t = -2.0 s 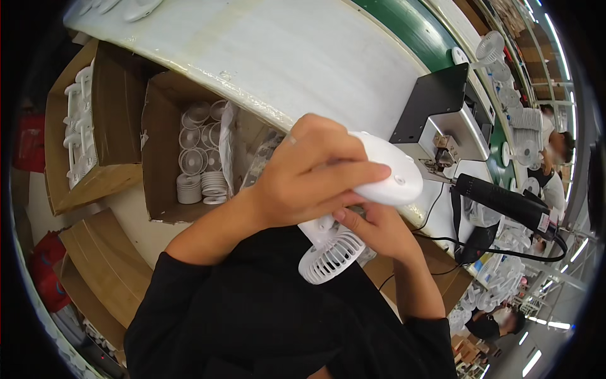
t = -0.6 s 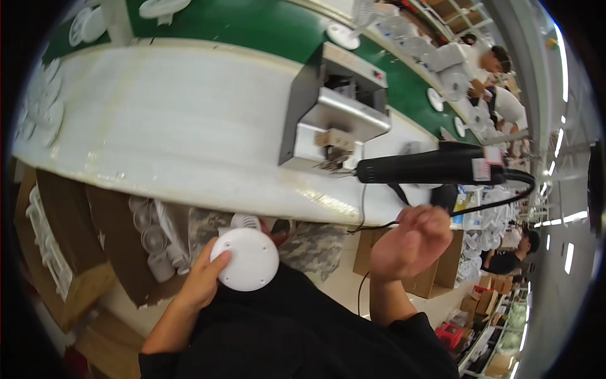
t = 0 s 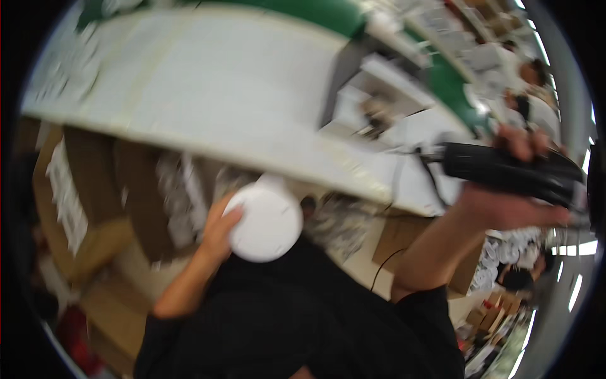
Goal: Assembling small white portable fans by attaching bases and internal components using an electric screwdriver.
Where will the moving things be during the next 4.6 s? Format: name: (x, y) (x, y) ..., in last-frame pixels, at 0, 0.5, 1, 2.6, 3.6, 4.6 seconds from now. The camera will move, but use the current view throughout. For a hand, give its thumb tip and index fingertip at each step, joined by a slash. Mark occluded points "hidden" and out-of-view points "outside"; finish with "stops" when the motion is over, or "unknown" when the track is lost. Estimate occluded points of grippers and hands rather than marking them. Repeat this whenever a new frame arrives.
small white portable fan: (264, 219) (292, 213) (289, 236) hidden (325, 221) (310, 228)
black electric screwdriver: (507, 172) (448, 231) (428, 281) (414, 257) (436, 243) (469, 252)
left hand: (238, 213)/(250, 194) (255, 209)/(276, 179) (278, 261)/(274, 211) unknown
right hand: (561, 231)/(559, 143) (533, 282)/(535, 193) (531, 320)/(556, 240) (538, 287)/(529, 206) (551, 276)/(536, 195) (568, 283)/(586, 175)

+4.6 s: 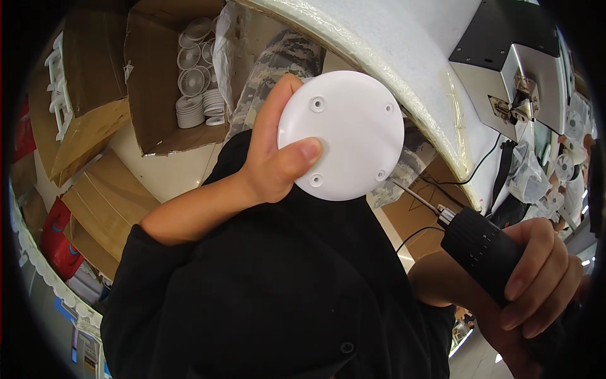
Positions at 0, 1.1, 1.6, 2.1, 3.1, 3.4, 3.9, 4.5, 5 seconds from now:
small white portable fan: (340, 135) (368, 130) (369, 124) (368, 119) (383, 148) (383, 148) (383, 146) (392, 154) (386, 152)
black electric screwdriver: (507, 275) (489, 269) (495, 263) (494, 251) (507, 260) (502, 270) (502, 273) (509, 282) (489, 275)
left hand: (319, 145)/(320, 106) (382, 145)/(367, 114) (383, 140)/(368, 111) (383, 133)/(366, 105) (416, 138)/(398, 134) (415, 139)/(396, 135) (415, 142)/(399, 134) (403, 138)/(400, 134) (408, 144)/(403, 134)

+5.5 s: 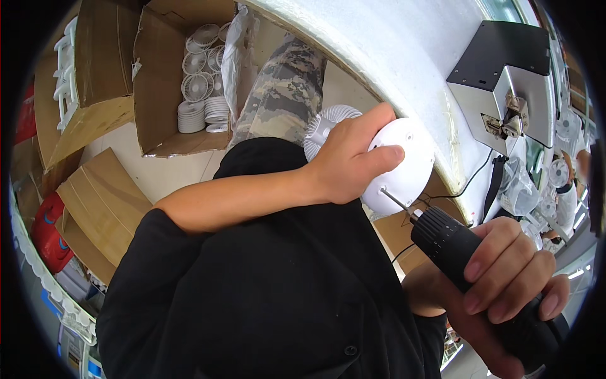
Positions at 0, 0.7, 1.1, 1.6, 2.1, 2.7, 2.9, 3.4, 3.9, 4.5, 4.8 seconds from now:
small white portable fan: (379, 156) (323, 152) (316, 147) (325, 148) (421, 181) (414, 132) (505, 184) (461, 151) (430, 193) (342, 173) (335, 182)
black electric screwdriver: (483, 280) (569, 225) (549, 214) (566, 224) stops
left hand: (395, 157)/(396, 140) (291, 124)/(326, 105) (267, 67)/(309, 91) (291, 79)/(338, 104) (334, 40)/(374, 34) (280, 97)/(299, 103) (284, 92)/(303, 98) (321, 75)/(349, 67) (405, 157)/(444, 92) (317, 99)/(358, 117) (318, 146)/(339, 136)

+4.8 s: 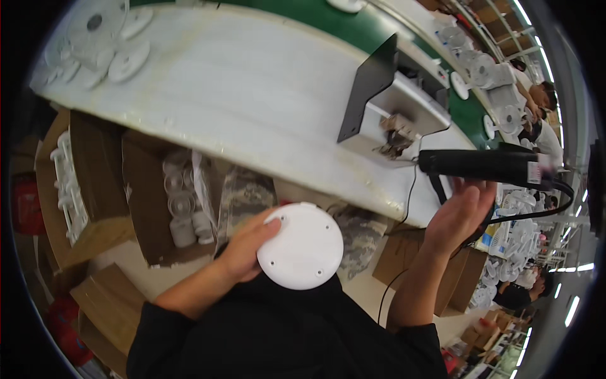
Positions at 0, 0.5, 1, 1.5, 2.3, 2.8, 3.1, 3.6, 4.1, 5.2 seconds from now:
small white portable fan: (300, 245) (313, 224) (322, 219) (323, 217) (322, 211) (326, 211) (325, 211) (326, 230) (324, 239) (331, 235)
black electric screwdriver: (483, 166) (516, 218) (431, 271) (406, 274) (395, 273) (399, 272) (398, 269) (432, 250) (411, 259) (406, 244)
left hand: (276, 223)/(293, 212) (298, 225)/(296, 201) (309, 217)/(309, 197) (321, 217)/(321, 200) (331, 206)/(332, 196) (339, 208)/(339, 196) (336, 208)/(336, 199) (341, 247)/(333, 213) (342, 251)/(339, 220) (349, 249)/(343, 220)
right hand: (476, 187)/(491, 163) (576, 245)/(575, 167) (526, 286)/(524, 209) (501, 305)/(495, 201) (460, 338)/(465, 220) (447, 330)/(454, 217) (452, 324)/(454, 211) (514, 320)/(516, 240) (485, 321)/(472, 237) (479, 303)/(464, 207)

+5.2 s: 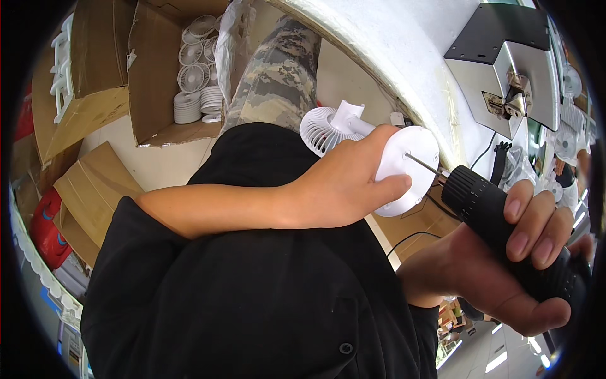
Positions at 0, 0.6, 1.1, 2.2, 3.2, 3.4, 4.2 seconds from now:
small white portable fan: (381, 156) (296, 165) hidden hidden hidden hidden hidden
black electric screwdriver: (513, 237) (556, 244) (546, 205) (561, 235) (572, 236) (577, 236) (568, 181)
left hand: (400, 186)/(401, 144) (260, 173)/(296, 90) unknown
right hand: (536, 348)/(585, 243) (562, 299)/(590, 216) (551, 234)/(560, 171) (551, 281)/(576, 212) unknown

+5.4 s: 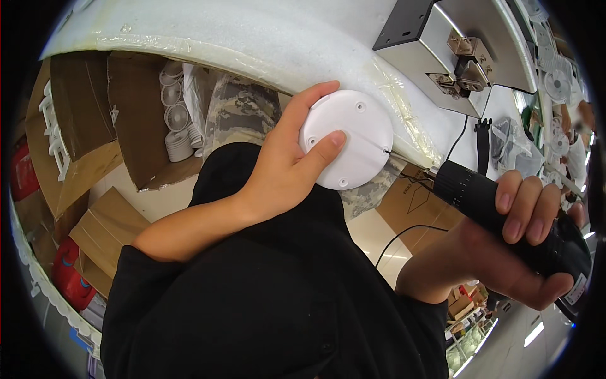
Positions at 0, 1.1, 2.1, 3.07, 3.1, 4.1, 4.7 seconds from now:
black electric screwdriver: (511, 223) (500, 250) (523, 220) (503, 204) (503, 204) (560, 175) (523, 199)
small white portable fan: (346, 139) (352, 140) (351, 154) (349, 149) (349, 149) (341, 153) (349, 148)
left hand: (338, 139)/(333, 90) (341, 142)/(334, 93) (339, 151)/(347, 106) (343, 152)/(354, 110) (342, 151)/(351, 109) (331, 150)/(334, 104) (350, 145)/(353, 106)

